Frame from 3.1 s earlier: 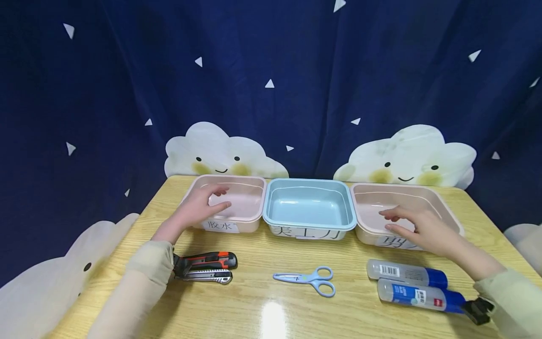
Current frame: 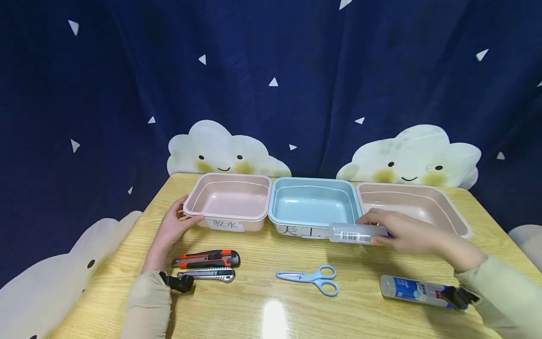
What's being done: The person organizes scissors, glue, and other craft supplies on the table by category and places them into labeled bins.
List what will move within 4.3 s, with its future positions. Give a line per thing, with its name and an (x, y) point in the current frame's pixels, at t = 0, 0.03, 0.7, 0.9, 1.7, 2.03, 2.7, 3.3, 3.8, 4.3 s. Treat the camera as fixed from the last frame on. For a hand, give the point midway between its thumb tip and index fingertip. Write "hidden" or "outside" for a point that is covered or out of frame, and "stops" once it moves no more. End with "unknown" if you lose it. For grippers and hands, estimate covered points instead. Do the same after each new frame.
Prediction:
clear glue bottle with blue cap and barcode: (366, 234) (363, 233) (322, 212) (310, 206) (266, 192) (251, 192) (234, 199) (233, 210) stops
right hand: (364, 233) (362, 232) (322, 210) (311, 204) (271, 191) (254, 192) (237, 197) (237, 209) (237, 209) (246, 209)

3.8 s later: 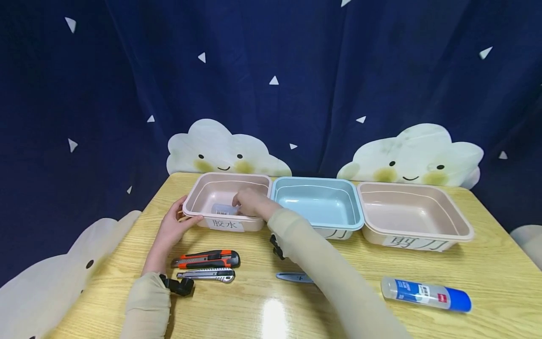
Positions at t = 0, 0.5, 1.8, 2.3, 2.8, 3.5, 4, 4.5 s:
right hand: (237, 208) (246, 209) (305, 220) (337, 230) (371, 241) (406, 279) (417, 290) (415, 291)

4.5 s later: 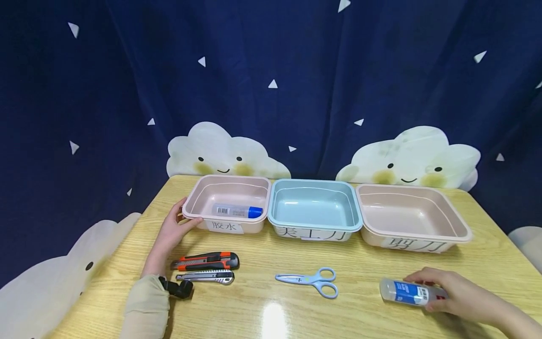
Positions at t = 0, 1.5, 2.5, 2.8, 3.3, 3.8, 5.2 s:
clear glue bottle with blue cap and blue label: (423, 295) (350, 237) (300, 207) (282, 204) (260, 203) (241, 200) (232, 216)
right hand: (414, 292) (348, 234) (300, 207) (284, 203) (261, 201) (241, 199) (229, 207)

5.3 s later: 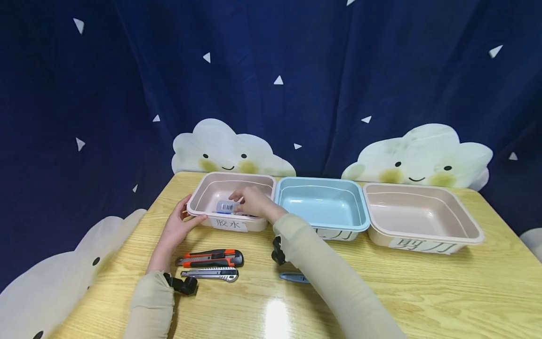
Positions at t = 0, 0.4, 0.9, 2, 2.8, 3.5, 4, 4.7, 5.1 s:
orange and black utility knife: (210, 258) (210, 258) (210, 258) (210, 258) (209, 258) (216, 257) (228, 255) (253, 248) (279, 230)
right hand: (234, 204) (234, 204) (238, 209) (225, 254) (225, 257) (232, 259) (243, 252) (270, 246) (295, 231)

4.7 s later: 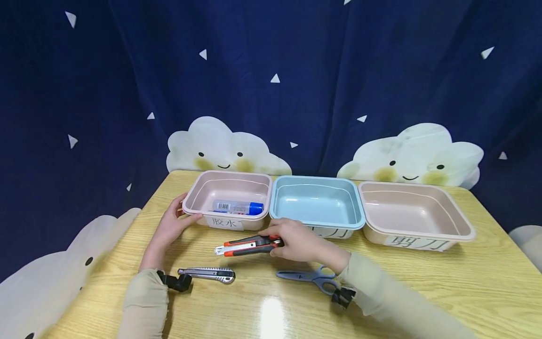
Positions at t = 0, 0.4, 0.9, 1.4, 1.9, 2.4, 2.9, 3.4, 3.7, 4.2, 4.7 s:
orange and black utility knife: (250, 246) (276, 228) (298, 208) (316, 204) (313, 202) (308, 205) (310, 208) stops
right hand: (267, 245) (291, 229) (311, 210) (327, 205) (326, 203) (321, 206) (321, 209) (322, 207) (316, 200) (294, 204) (273, 220)

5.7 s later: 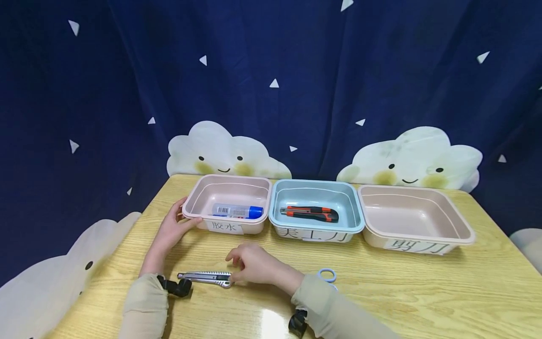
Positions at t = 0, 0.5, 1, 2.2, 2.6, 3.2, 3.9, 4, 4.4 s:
silver and black utility knife: (207, 277) (207, 277) (208, 276) (251, 255) (261, 241) (287, 216) (310, 205) (311, 207) (309, 212)
right hand: (230, 269) (222, 277) (225, 279) (267, 253) (277, 237) (301, 214) (323, 207) (325, 207) (326, 213)

